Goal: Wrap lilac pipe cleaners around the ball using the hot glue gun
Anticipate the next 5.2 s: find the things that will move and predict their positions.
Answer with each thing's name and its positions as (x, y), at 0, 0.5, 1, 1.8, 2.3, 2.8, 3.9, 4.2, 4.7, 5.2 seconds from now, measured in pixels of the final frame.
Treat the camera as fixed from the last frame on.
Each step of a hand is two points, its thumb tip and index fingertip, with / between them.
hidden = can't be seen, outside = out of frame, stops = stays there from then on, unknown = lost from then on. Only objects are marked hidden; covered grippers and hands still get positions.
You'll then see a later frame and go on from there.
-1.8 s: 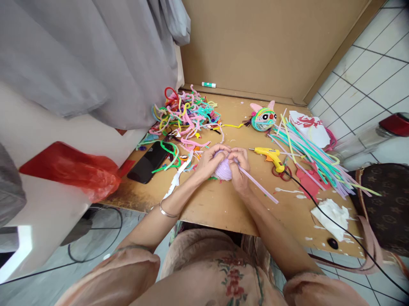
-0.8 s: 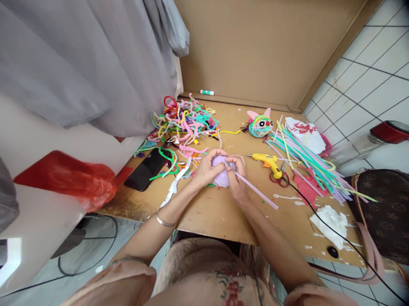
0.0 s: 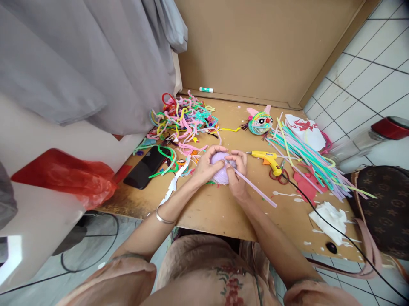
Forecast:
lilac pipe cleaner: (253, 186) (254, 185) (256, 182) (253, 185) (252, 185) (255, 177) (237, 171) (237, 170) (232, 162) (232, 158)
left hand: (222, 163)/(225, 152) (222, 160)/(224, 156) (221, 170)/(225, 157) (220, 168)/(226, 156) (219, 168)/(229, 160) (220, 170)/(230, 160) (222, 179)/(225, 157) stops

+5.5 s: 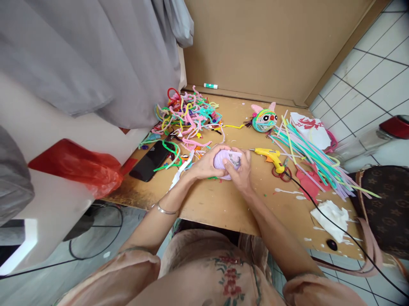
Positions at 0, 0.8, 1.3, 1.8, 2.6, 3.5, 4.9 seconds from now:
lilac pipe cleaner: (235, 153) (235, 154) (237, 153) (236, 152) (236, 153) (241, 157) (244, 179)
right hand: (224, 161)/(230, 151) (226, 160)/(230, 151) (225, 159)/(235, 147) (226, 159)/(234, 147) (226, 160)/(234, 146) (229, 161)/(228, 150) (230, 166)/(229, 159)

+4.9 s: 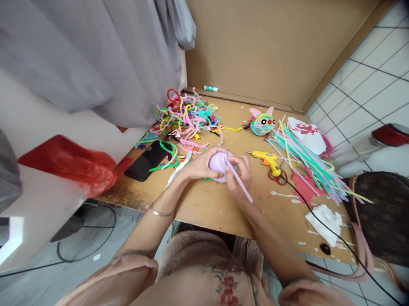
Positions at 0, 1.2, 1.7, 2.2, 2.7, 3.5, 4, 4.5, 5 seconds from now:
lilac wrapped ball: (219, 165) (230, 161) (225, 164) (226, 166) stops
lilac pipe cleaner: (240, 181) (227, 134) (217, 141) (221, 146) (222, 147) (221, 149) (222, 152) (222, 152) hidden
yellow hot glue gun: (267, 158) (282, 137) (263, 151) (260, 153) stops
left hand: (220, 176)/(226, 154) (227, 165)/(233, 148) (221, 169)/(231, 153) (222, 173)/(231, 156) (221, 174)/(231, 156) stops
right hand: (226, 167)/(225, 161) (274, 144)/(284, 144) (259, 157)/(263, 155) (257, 159)/(262, 158) (258, 159)/(261, 158) (259, 161)/(261, 159) stops

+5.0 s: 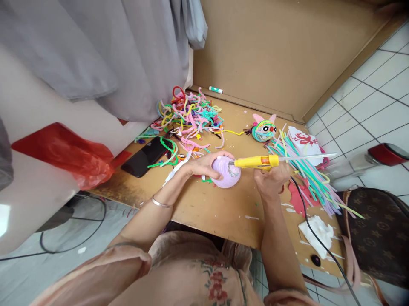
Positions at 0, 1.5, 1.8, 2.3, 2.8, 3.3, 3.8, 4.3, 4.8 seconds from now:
lilac pipe cleaner: hidden (223, 150) (230, 151) (255, 162) (253, 179) (248, 183) (245, 186) (243, 186) (242, 188)
yellow hot glue gun: (259, 162) (270, 161) (266, 163) (276, 170) stops
left hand: (219, 179)/(233, 161) (221, 177)/(231, 160) (223, 177)/(231, 159) (222, 178)/(231, 160) (220, 178)/(231, 160) (219, 178)/(230, 160) (224, 176)/(231, 159) (225, 163)/(230, 160) (229, 166)/(231, 161)
right hand: (261, 168)/(263, 164) (266, 166)/(276, 165) (258, 161)/(271, 150) (244, 159)/(238, 164) (237, 170)/(234, 171) (233, 172)/(230, 175) (233, 173)/(229, 175) (232, 174)/(226, 175) (231, 175)/(226, 176)

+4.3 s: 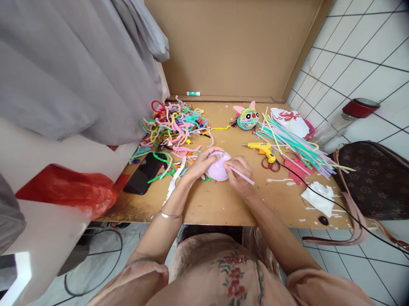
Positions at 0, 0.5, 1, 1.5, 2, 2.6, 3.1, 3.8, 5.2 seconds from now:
lilac pipe cleaner: (240, 173) (240, 175) (239, 182) (242, 180) (241, 180) (241, 180) (240, 180) (241, 178) (239, 184)
right hand: (227, 165)/(222, 167) (227, 166)/(222, 169) (227, 173)/(222, 168) (229, 169)/(232, 176) stops

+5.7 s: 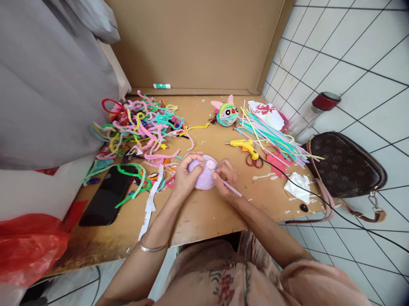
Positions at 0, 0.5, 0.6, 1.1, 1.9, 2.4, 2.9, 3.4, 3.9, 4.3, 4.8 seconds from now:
left hand: (202, 165)/(202, 162) (201, 165)/(201, 163) (201, 165)/(201, 163) (201, 163)/(201, 161) (198, 163)/(202, 161) (200, 165)/(201, 162) (200, 162)/(201, 162) (197, 162)/(202, 161) (203, 160)/(207, 159) (215, 177)/(211, 159) (215, 178)/(213, 158)

